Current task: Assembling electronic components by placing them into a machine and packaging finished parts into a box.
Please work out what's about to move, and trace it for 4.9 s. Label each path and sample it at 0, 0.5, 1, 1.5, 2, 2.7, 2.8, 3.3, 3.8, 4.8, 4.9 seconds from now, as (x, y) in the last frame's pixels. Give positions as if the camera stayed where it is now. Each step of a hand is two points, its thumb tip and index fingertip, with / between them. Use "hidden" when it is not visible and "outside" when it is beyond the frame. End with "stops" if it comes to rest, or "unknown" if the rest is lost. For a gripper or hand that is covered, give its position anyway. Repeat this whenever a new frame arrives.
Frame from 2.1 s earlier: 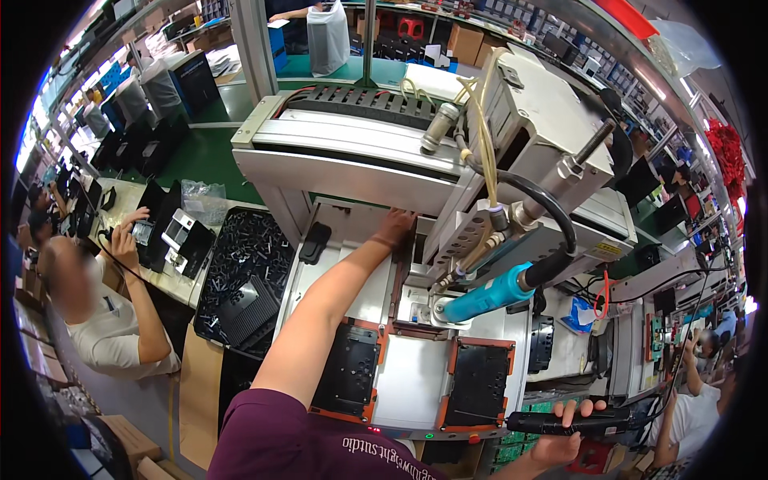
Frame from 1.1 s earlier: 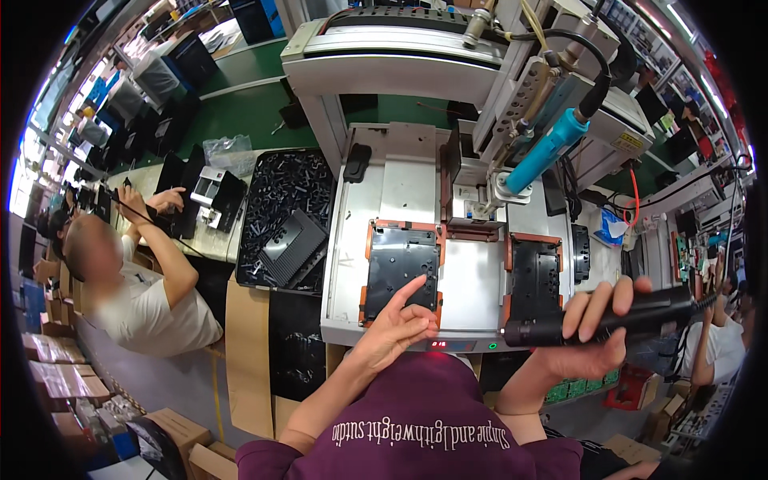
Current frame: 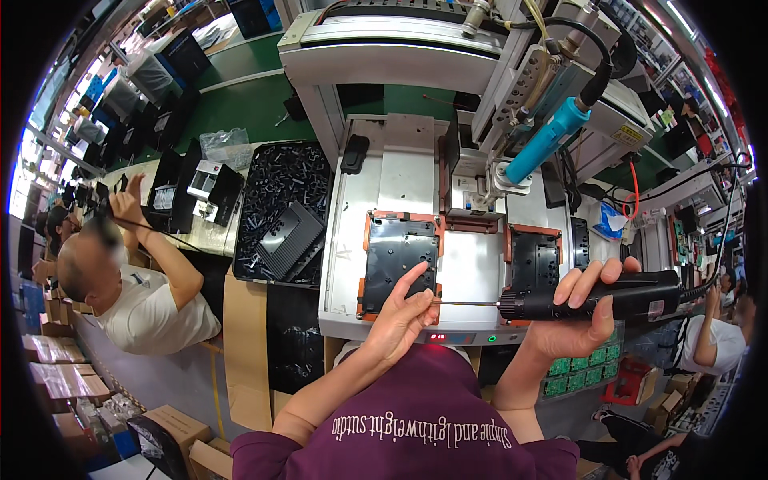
black electric screwdriver: (594, 299) (581, 274) (509, 205) (502, 202) (486, 199) (453, 208) (452, 205) (469, 211) (672, 254) hidden hidden
left hand: (431, 294)/(426, 268) (422, 282)/(405, 246) (399, 285)/(368, 242) (404, 291)/(372, 243) unknown
right hand: (606, 301)/(631, 256) (587, 259)/(611, 228) (483, 185)/(512, 161) (482, 184)/(514, 159) (470, 182)/(505, 154) (423, 206)/(455, 164) (418, 204)/(449, 164) (426, 215)/(457, 175) (692, 236)/(689, 227) (610, 164)/(615, 165) (599, 158)/(603, 157)

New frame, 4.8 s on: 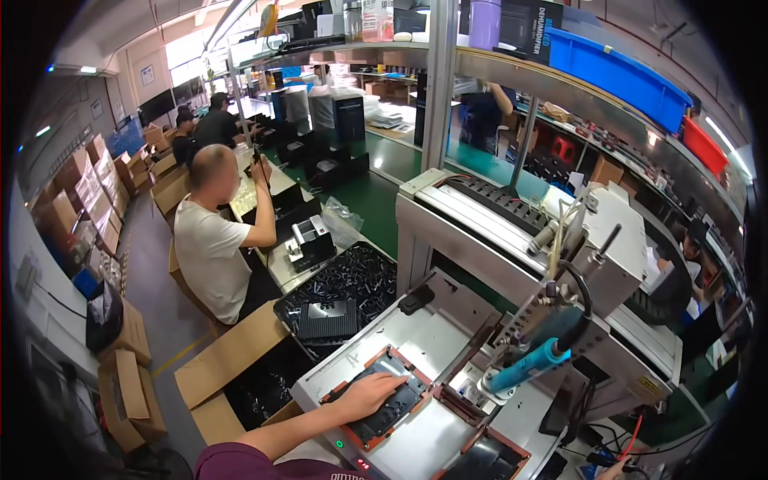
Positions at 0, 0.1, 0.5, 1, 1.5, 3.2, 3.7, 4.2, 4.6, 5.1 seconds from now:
black plastic housing: (384, 398) (384, 398) (384, 398) (384, 398) (382, 396) outside (544, 470) stops
left hand: (394, 394)/(406, 378) (392, 394)/(402, 379) (387, 395)/(397, 381) (358, 376)/(363, 354) (355, 385)/(367, 364) (350, 374)/(359, 358) (340, 370)/(348, 357) (343, 371)/(352, 356) (312, 355)/(321, 343) (283, 381)/(286, 380)
right hand: (639, 408)/(644, 409) (632, 399)/(637, 399) (609, 428)/(612, 425) (440, 451)/(455, 440) (383, 420)/(409, 418) outside outside outside outside outside

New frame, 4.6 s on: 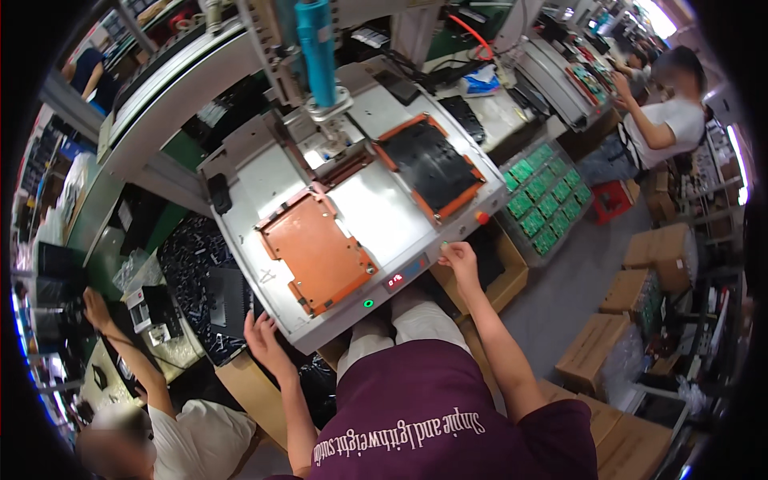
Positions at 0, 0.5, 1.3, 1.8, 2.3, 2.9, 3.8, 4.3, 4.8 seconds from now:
black ribbed plastic housing: (227, 300) (227, 300) (227, 300) (227, 300) (227, 300) (227, 300) (216, 280) (204, 286) (388, 355)
small dark plastic insert: hidden hidden hidden hidden hidden hidden (491, 249) (493, 253) (468, 287)
left hand: (263, 324)/(251, 312) (303, 366)/(303, 362) (324, 369)/(312, 368) (319, 371)/(317, 369) (332, 356)/(322, 354) (239, 312)/(218, 312) (213, 299)/(194, 318) (194, 325)/(192, 325) (356, 379)/(331, 369)
right hand: (445, 245)/(446, 247) (494, 266)/(491, 268) (469, 242)/(471, 241) (488, 241)/(479, 238) (478, 220)/(483, 220) (482, 226)/(482, 218) (493, 249)/(491, 240) (490, 254)/(488, 246) (470, 293)/(467, 286)

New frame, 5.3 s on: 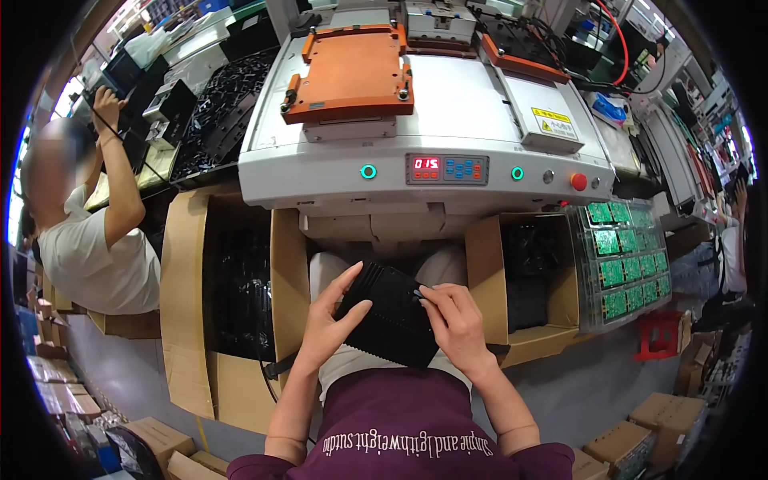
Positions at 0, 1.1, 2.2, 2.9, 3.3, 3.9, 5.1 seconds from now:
black ribbed plastic housing: (390, 314) (413, 309) (397, 302) (396, 38) (365, 55) (352, 43) (352, 43)
smooth black cover plate: hidden (525, 305) (422, 308) hidden hidden hidden hidden
small dark plastic insert: (418, 293) (440, 313) hidden hidden hidden hidden hidden
left hand: (370, 307)/(360, 267) (395, 304)/(392, 285) (383, 288)/(386, 269) (316, 287)/(329, 272) (299, 290)/(307, 276) (303, 290)/(309, 275) (266, 277)/(256, 273)
right hand: (431, 302)/(430, 290) (504, 299)/(526, 289) (450, 331)/(426, 326) (469, 16)/(471, 30) (397, 30)/(407, 41) (404, 84)/(420, 89) (381, 205)/(376, 179)

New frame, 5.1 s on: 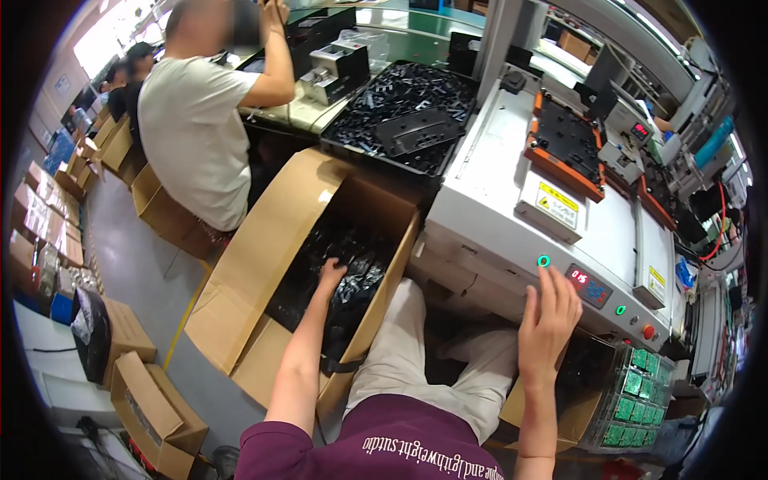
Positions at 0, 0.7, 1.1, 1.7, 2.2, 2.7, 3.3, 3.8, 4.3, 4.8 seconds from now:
black ribbed plastic housing: (419, 132) (419, 132) (421, 136) (411, 319) (497, 396) (498, 393) (523, 377) (502, 376) (496, 372) (495, 371)
small dark plastic insert: hidden hidden hidden hidden (527, 381) (510, 381) (527, 381) (504, 385) stops
left hand: (356, 268)/(347, 258) (419, 167)/(420, 140) (397, 129)/(397, 116) (361, 261)/(364, 243) (499, 355)/(505, 344) (506, 364)/(514, 346) (472, 313)/(495, 321) (479, 366)/(482, 352) stops
right hand: (543, 294)/(553, 274) (491, 369)/(491, 356) (593, 393)/(593, 386) (586, 376)/(586, 373) (539, 392)/(545, 383) (513, 393)/(520, 384) (522, 390)/(523, 380) (554, 411)/(554, 418) (524, 414)/(537, 413) (532, 415)/(548, 405)

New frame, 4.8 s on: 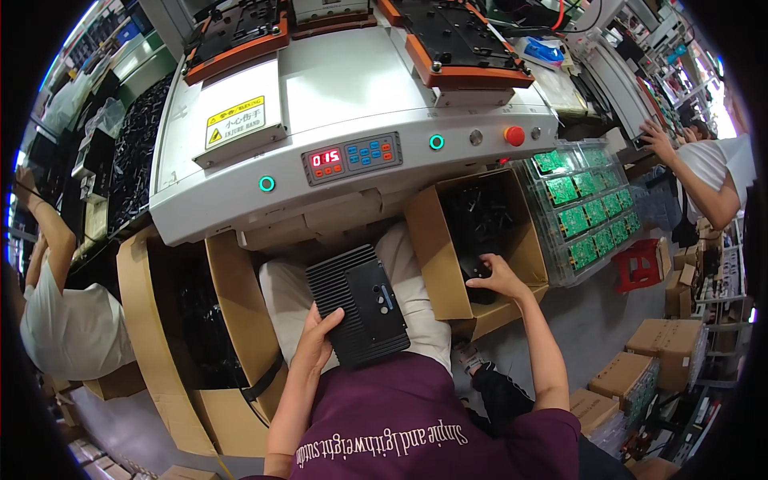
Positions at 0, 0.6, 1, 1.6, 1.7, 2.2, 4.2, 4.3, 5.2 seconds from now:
black plastic housing: (458, 34) (458, 34) (458, 34) (458, 34) (458, 34) (458, 34) (445, 39) (454, 34) (527, 71)
black ribbed plastic housing: (356, 305) (365, 305) (368, 306) (366, 311) (365, 317) (358, 282) (389, 273) (392, 273) (358, 115)
smooth black cover plate: (478, 269) (480, 273) (449, 293) (390, 318) (386, 314) hidden hidden hidden hidden
small dark plastic insert: (386, 296) (400, 312) (402, 314) hidden hidden hidden hidden hidden hidden
left hand: (339, 310)/(338, 291) (354, 293)/(353, 270) (358, 288)/(357, 269) (357, 290)/(363, 270) (338, 274)/(361, 270) (351, 310)/(346, 271) (377, 300)/(375, 278) (379, 298)/(376, 277) (330, 129)/(338, 118)
right hand: (470, 285)/(481, 260) (489, 293)/(491, 253) (465, 310)/(447, 270) (414, 334)/(377, 321) (413, 331)/(380, 317) (417, 238)/(416, 217) (471, 47)/(477, 51) (475, 36)/(480, 39) (534, 60)/(542, 63)

